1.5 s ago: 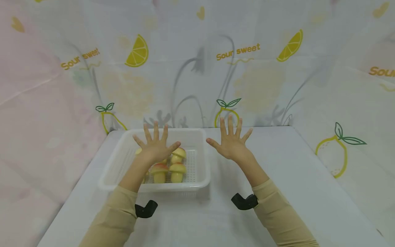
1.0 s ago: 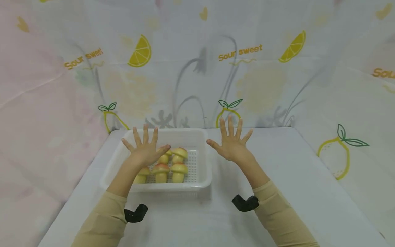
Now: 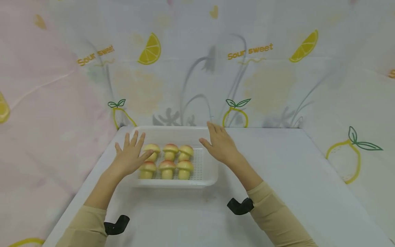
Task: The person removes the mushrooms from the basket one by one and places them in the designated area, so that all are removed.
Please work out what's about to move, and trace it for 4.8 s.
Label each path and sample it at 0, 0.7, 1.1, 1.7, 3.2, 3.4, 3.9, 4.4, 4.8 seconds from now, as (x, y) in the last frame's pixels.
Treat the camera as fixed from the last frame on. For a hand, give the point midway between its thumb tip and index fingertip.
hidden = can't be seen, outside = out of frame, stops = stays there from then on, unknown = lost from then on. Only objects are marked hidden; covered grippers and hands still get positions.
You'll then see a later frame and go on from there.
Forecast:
left hand: (144, 142) (125, 151) (120, 158) (119, 168) stops
right hand: (201, 131) (190, 137) (188, 139) (187, 140) (180, 147) (180, 147) (176, 151) (172, 154) (172, 155)

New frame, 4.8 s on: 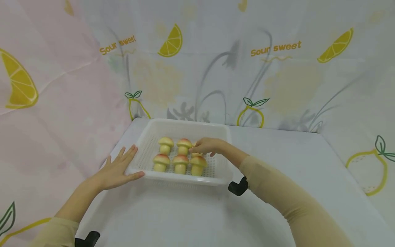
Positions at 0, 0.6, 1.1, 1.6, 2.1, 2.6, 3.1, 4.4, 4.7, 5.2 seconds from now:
yellow toy mushroom with reddish cap: (198, 165) (198, 165) (198, 165) (195, 165) (195, 165) (195, 166) (194, 165) (195, 147) (198, 145) (207, 143)
right hand: (188, 151) (187, 155) (189, 160) (190, 166) (192, 166) (193, 165) (193, 165) (190, 150) (192, 148) (202, 145)

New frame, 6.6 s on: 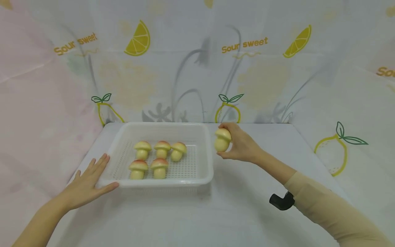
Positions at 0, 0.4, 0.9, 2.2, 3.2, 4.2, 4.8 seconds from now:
yellow toy mushroom with reddish cap: (223, 140) (228, 138) (234, 136) (235, 135) (228, 139) stops
right hand: (217, 141) (220, 140) (226, 139) (225, 139) (220, 143) stops

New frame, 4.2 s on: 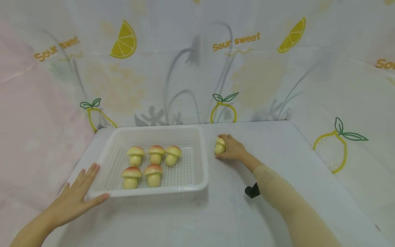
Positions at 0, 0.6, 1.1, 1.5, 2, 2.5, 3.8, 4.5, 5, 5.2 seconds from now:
right hand: (214, 146) (215, 145) (217, 142) (213, 138) (204, 139) (189, 135) (160, 138) (146, 145) (148, 140) (152, 141)

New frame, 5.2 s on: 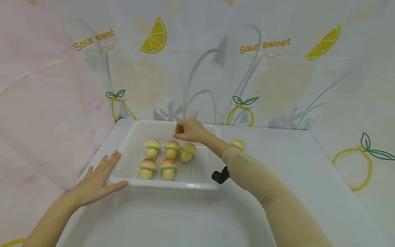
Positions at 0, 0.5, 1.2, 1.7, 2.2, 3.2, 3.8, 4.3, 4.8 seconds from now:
yellow toy mushroom with reddish cap: (188, 152) (188, 152) (188, 153) (187, 154) (187, 152) (178, 125) (178, 119) (183, 116) (190, 113)
right hand: (172, 136) (176, 142) (180, 146) (181, 150) (181, 148) (172, 127) (172, 120) (176, 117) (183, 114)

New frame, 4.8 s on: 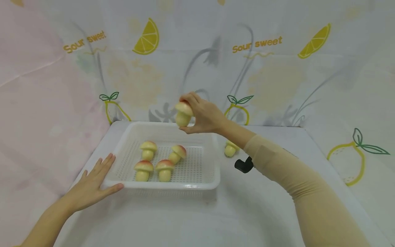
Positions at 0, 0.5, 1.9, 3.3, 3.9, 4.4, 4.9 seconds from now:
yellow toy mushroom with reddish cap: (183, 114) (192, 113) (219, 118) (246, 125) (251, 131) (253, 134) (258, 139)
right hand: (177, 115) (185, 114) (213, 118) (240, 127) (245, 132) (247, 136) (252, 140)

